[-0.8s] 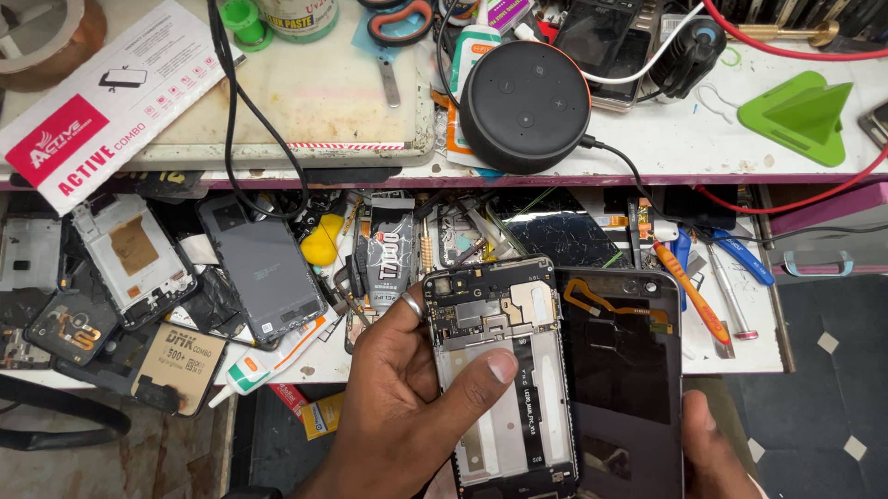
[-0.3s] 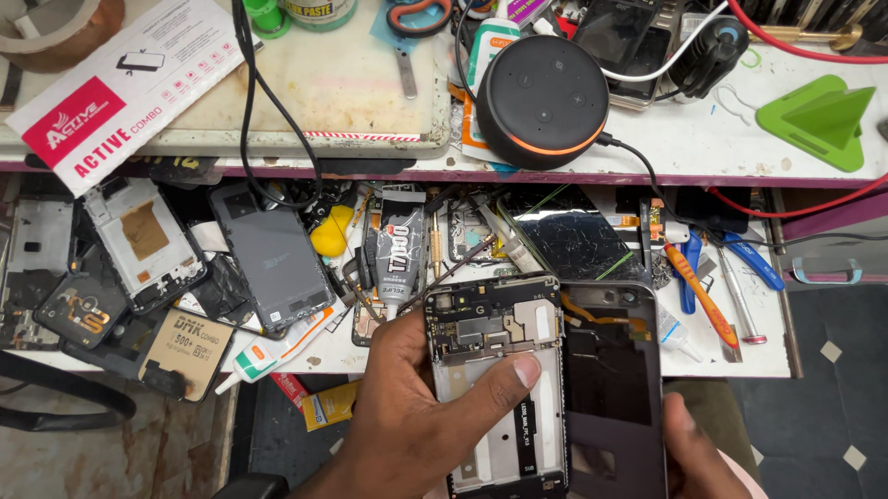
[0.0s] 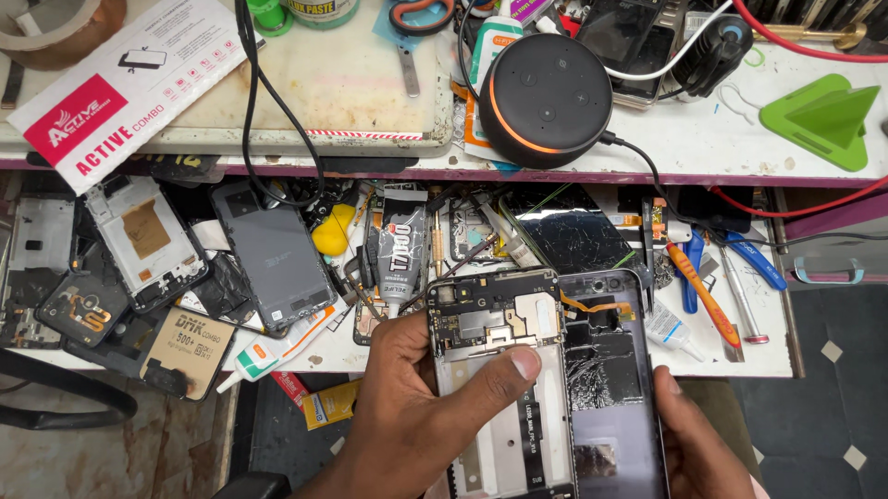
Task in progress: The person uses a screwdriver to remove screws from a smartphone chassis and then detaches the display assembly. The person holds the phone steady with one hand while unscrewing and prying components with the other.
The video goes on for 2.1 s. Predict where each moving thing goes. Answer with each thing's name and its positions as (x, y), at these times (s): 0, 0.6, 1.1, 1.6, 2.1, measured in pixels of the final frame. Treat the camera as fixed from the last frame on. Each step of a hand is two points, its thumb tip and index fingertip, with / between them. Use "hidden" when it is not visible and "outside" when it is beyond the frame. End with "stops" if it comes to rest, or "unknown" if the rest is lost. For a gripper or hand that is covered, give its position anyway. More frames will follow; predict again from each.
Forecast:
open smartphone chassis with exposed circuit board: (502, 388) (518, 394) (521, 399) (516, 395) (508, 391)
dark phone back cover with orange flex cable: (612, 384) (612, 396) (597, 400) (608, 405) (601, 402)
left hand: (525, 361)/(528, 338) (537, 375)/(544, 361) (541, 381)/(552, 374) (538, 378)/(546, 371) (513, 387)/(523, 374)
right hand: (665, 377)/(631, 378) (587, 346)/(594, 312) (605, 328)/(611, 314) (688, 356)/(695, 337) (741, 380)/(695, 367)

